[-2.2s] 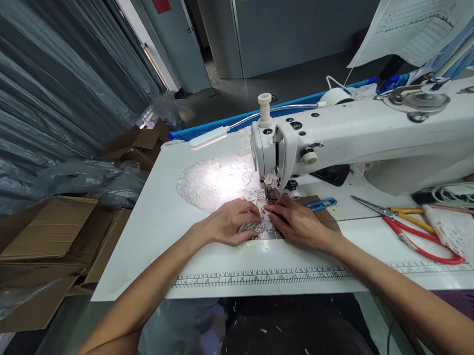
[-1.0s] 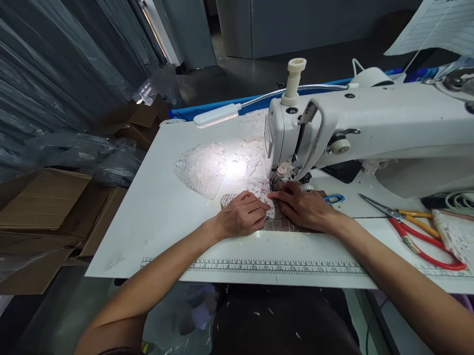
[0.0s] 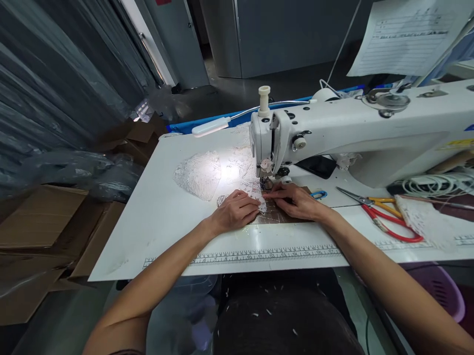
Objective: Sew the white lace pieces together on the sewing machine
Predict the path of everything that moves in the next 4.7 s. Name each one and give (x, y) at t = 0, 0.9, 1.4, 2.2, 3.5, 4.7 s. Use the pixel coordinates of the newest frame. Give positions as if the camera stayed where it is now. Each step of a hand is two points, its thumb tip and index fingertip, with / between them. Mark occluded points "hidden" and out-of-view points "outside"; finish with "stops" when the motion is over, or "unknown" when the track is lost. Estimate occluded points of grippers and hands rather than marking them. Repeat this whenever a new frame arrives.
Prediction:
left hand: (260, 211)/(261, 211) (261, 213)/(264, 210) (261, 213)/(263, 211) (259, 212)/(260, 212) (258, 214)/(257, 204) (262, 207)/(260, 197)
right hand: (278, 202)/(263, 198) (279, 204)/(264, 201) (280, 204)/(265, 203) (278, 216)/(262, 217) (275, 214)/(262, 214) (274, 214)/(260, 211)

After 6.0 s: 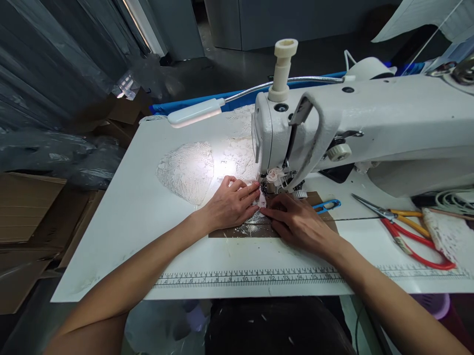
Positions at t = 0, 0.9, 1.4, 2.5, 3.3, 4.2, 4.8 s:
left hand: (257, 207)/(260, 197) (260, 208)/(260, 197) (260, 208)/(260, 197) (260, 204)/(261, 199) (258, 212)/(260, 209) (256, 204)/(257, 206) (259, 206)/(261, 206)
right hand: (276, 220)/(261, 216) (274, 221)/(260, 215) (275, 221)/(260, 215) (274, 219)/(261, 209) (283, 205)/(275, 198) (275, 218)/(260, 208) (297, 203)/(283, 201)

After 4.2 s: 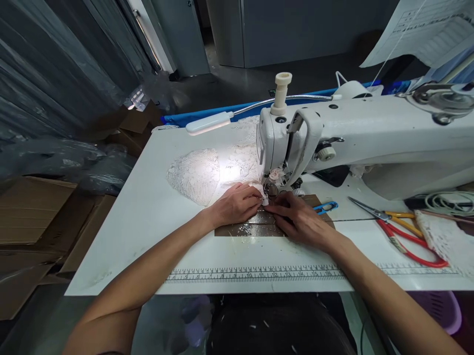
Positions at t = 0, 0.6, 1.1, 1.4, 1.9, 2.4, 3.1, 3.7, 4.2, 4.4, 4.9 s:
white lace piece: (250, 176) (250, 175) (251, 177) (248, 172) (246, 166) (244, 167) (248, 171) stops
blue thread snips: (324, 208) (322, 212) (321, 215) hidden hidden hidden (319, 196) stops
left hand: (259, 204)/(260, 206) (262, 206)/(264, 207) (259, 206)/(264, 212) (264, 199)/(262, 194) (259, 195)/(259, 182) (259, 194)/(258, 181) (259, 199)/(259, 202) (259, 199)/(262, 202) (262, 205)/(263, 206) stops
right hand: (277, 217)/(263, 208) (297, 202)/(284, 201) (317, 220)/(315, 217) (286, 203)/(289, 207) (268, 197)/(276, 196) (266, 196)/(271, 198) (279, 202)/(273, 200) (278, 211)/(265, 204) (277, 214)/(265, 209) (283, 208)/(266, 200) (279, 210)/(266, 202)

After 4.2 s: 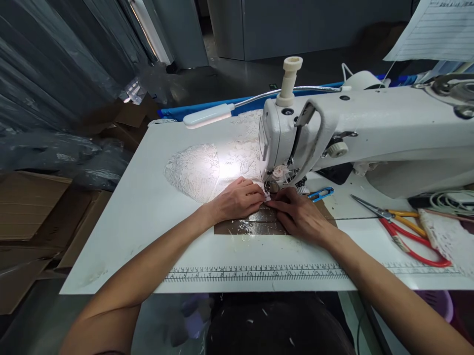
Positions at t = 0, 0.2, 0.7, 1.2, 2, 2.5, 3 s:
left hand: (263, 203)/(263, 204) (263, 203)/(263, 204) (262, 202)/(262, 205) (261, 203)/(261, 206) (260, 206)/(261, 205) (259, 206)/(261, 199) (262, 206)/(262, 192)
right hand: (278, 212)/(266, 206) (285, 206)/(267, 197) (280, 208)/(267, 200) (280, 209)/(267, 200) (279, 207)/(266, 201) (281, 207)/(268, 196) (287, 189)/(284, 193)

